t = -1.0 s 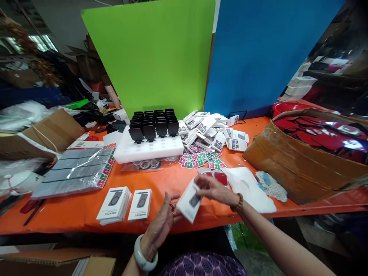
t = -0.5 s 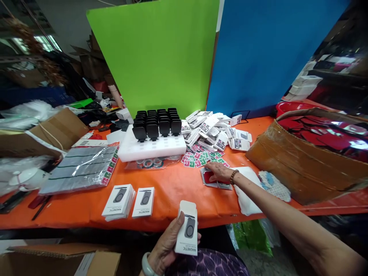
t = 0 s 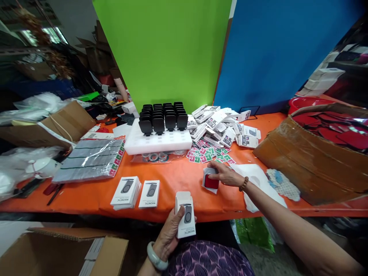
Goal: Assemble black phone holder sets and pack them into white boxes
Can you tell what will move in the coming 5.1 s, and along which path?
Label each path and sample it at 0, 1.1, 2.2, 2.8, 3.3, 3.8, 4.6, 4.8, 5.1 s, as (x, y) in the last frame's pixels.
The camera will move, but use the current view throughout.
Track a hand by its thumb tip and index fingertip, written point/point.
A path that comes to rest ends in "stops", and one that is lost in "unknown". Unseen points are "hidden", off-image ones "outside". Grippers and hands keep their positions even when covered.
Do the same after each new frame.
white phone holder box: (185, 215) (206, 243) (206, 245) (207, 246) (209, 249) (211, 249) (208, 250) stops
bagged red adhesive plate: (210, 181) (207, 219) hidden hidden hidden hidden hidden hidden hidden
left hand: (185, 206)/(188, 206) (209, 241)/(215, 223) (203, 241)/(202, 228) (204, 235)/(207, 236) (205, 237)/(210, 240) (206, 238)/(206, 231) (203, 230)/(202, 230) (206, 236)/(206, 239) (202, 228)/(202, 231)
right hand: (210, 177)/(209, 173) (204, 217)/(203, 210) (208, 234)/(206, 229) (213, 230)/(215, 233) (213, 234)/(210, 234) (211, 236)/(210, 242) (209, 229)/(209, 231) (211, 234)/(210, 242) (208, 231)/(209, 237)

